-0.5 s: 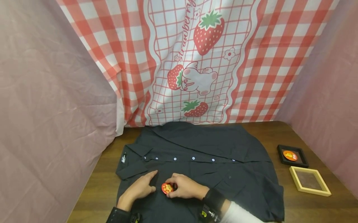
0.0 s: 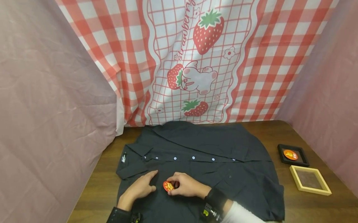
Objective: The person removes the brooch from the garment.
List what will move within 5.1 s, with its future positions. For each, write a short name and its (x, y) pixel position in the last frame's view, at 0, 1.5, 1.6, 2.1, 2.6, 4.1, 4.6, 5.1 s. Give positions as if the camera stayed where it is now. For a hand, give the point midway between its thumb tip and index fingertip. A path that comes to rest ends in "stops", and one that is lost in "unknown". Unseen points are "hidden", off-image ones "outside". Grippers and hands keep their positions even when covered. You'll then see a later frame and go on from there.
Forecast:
round red and yellow brooch: (168, 186) (170, 183) (170, 182) (172, 181) (173, 178) (173, 175) stops
left hand: (160, 179) (168, 178) (168, 177) (171, 177) (173, 176) (174, 172) (175, 172) unknown
right hand: (170, 188) (173, 184) (174, 184) (175, 181) (176, 179) (176, 175) stops

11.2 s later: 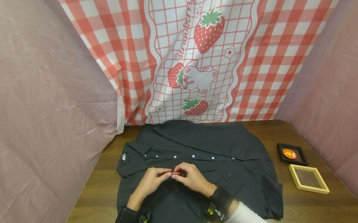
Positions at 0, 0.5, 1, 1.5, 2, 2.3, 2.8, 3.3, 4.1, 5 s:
round red and yellow brooch: (175, 173) (174, 172) (175, 173) (177, 173) (178, 172) (180, 170) (183, 168) (188, 167) (196, 165) (206, 160)
right hand: (176, 174) (177, 173) (176, 174) (178, 176) (179, 174) (180, 172) (183, 169) (188, 168) (196, 167) (205, 161)

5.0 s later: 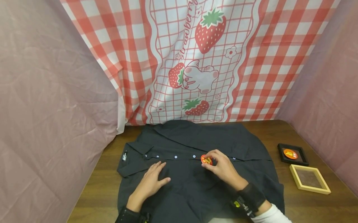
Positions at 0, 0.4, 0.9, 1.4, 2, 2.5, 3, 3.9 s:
round red and yellow brooch: (206, 160) (210, 159) (216, 158) (224, 156) (232, 157) (241, 156) (252, 157) (273, 154)
right hand: (206, 161) (210, 160) (216, 159) (223, 157) (232, 158) (240, 156) (250, 157) (271, 154)

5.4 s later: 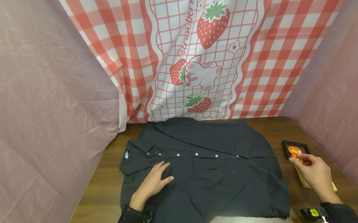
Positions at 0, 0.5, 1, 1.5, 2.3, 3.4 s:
round red and yellow brooch: (297, 159) (303, 162) (309, 165) (311, 169) (310, 171) hidden
right hand: (296, 157) (302, 159) (308, 162) (310, 166) (310, 172) unknown

